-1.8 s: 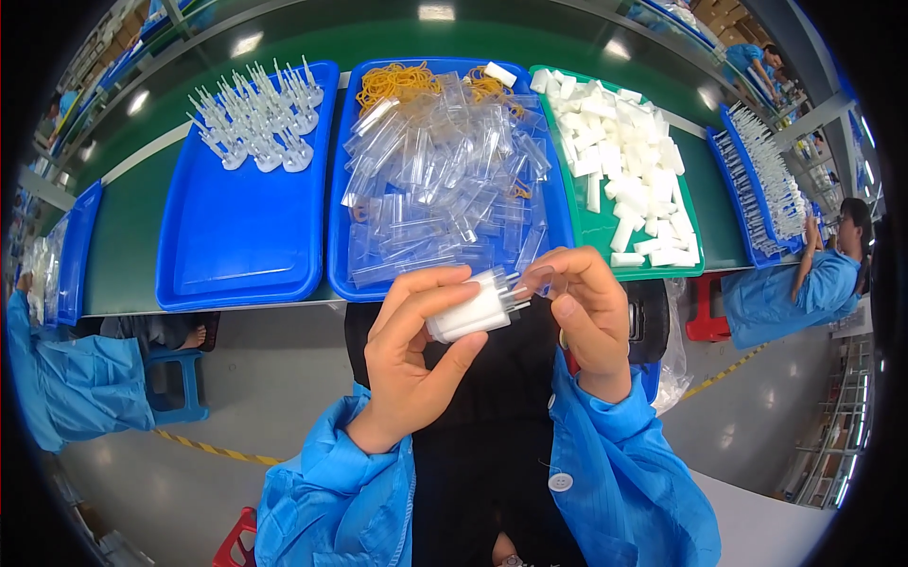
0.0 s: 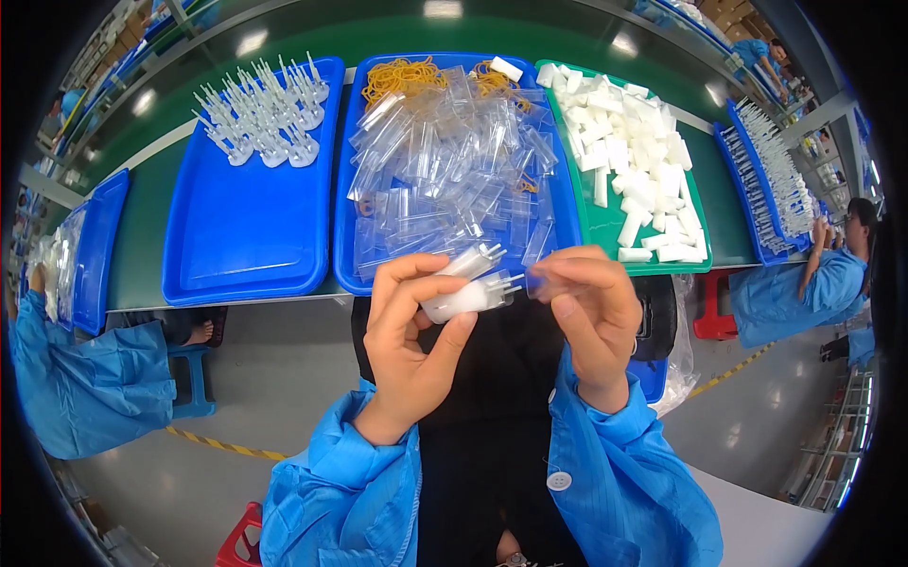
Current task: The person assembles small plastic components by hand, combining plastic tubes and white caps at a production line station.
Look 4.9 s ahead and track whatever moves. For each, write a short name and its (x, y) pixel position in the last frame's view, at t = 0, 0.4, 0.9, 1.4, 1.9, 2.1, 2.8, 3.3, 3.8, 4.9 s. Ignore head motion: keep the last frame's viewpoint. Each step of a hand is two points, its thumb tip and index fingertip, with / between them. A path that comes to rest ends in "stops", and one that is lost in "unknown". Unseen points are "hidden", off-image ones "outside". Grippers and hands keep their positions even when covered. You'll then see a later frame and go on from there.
white pronged assembly with foam inserts: (467, 286) (465, 290) (458, 291) (459, 297) (460, 301) (485, 291) (485, 273) (498, 292) (504, 277) (479, 248)
clear plastic sleeve: (542, 283) (542, 287) (532, 291) (532, 296) (528, 298) (534, 276) hidden hidden hidden hidden
left hand: (473, 311)/(465, 282) (475, 316)/(466, 287) (475, 316)/(467, 284) (474, 318)/(475, 290) (475, 325)/(478, 297) (482, 324)/(488, 289) (485, 316)/(455, 274) (505, 350)/(482, 238) (507, 333)/(485, 220) (442, 235)/(502, 220)
right hand: (560, 297)/(550, 266) (553, 290)/(560, 252) (540, 302)/(548, 264) (531, 306)/(546, 270) (526, 308)/(532, 270) (528, 292)/(566, 234) (461, 337)/(532, 230) (509, 339)/(517, 241) (513, 324)/(514, 214) (491, 281)/(508, 194)

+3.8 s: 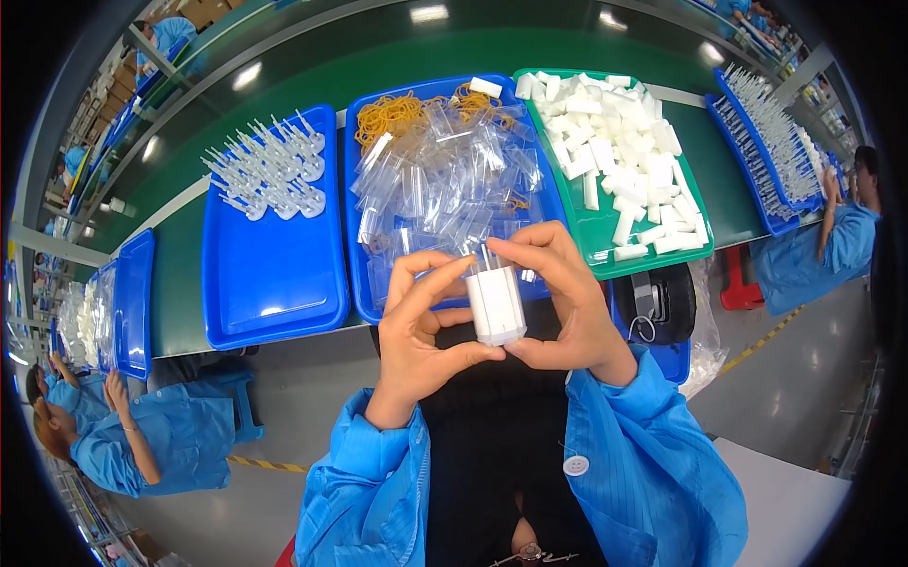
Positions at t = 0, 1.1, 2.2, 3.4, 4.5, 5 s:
white pronged assembly with foam inserts: (495, 301) (471, 278) (413, 283) (450, 275) (384, 286) (386, 284)
left hand: (506, 347)/(473, 253) (436, 273)/(492, 246) (399, 291)/(411, 250) (416, 277)/(442, 241) (361, 288)/(386, 258) (359, 286)/(387, 256)
right hand: (509, 339)/(495, 247) (488, 302)/(485, 231) (496, 85)/(491, 83) (482, 222)/(501, 223) (503, 82)/(488, 80) (522, 103)/(512, 103)

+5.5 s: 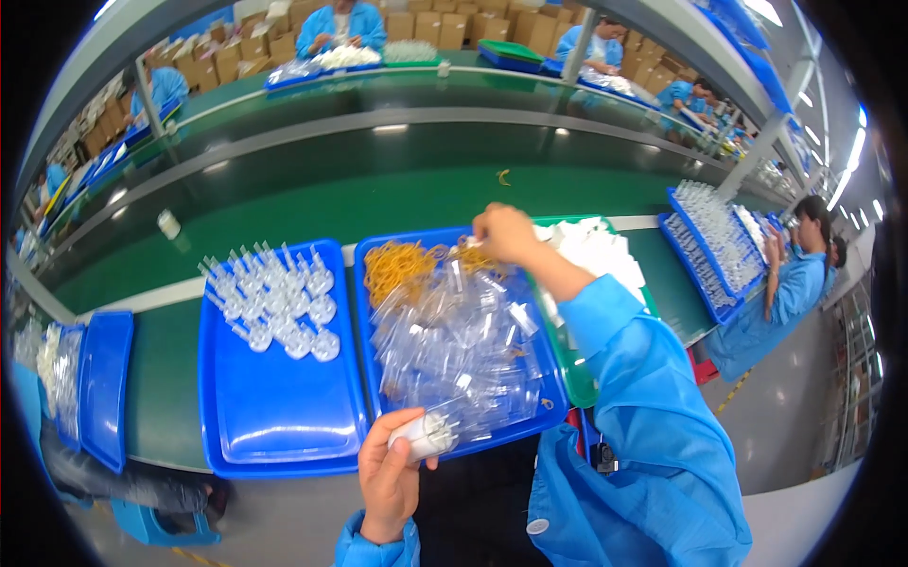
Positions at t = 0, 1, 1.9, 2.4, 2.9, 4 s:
white pronged assembly with foam inserts: (424, 435) (440, 423) (454, 421) (482, 405) (457, 293) (333, 286)
yellow rubber band: (475, 241) (525, 313) (505, 392) (477, 405) (461, 285) (333, 284)
left hand: (401, 439)/(418, 411) (425, 431)/(427, 394) (420, 435)/(432, 394) (471, 420)/(464, 385) (434, 307)/(440, 277) (313, 294)/(314, 274)
right hand: (486, 240)/(485, 233) (534, 349)/(502, 311) (518, 412)/(481, 362) (478, 431)/(478, 383) (445, 303)/(458, 280) (485, 242)/(480, 238)

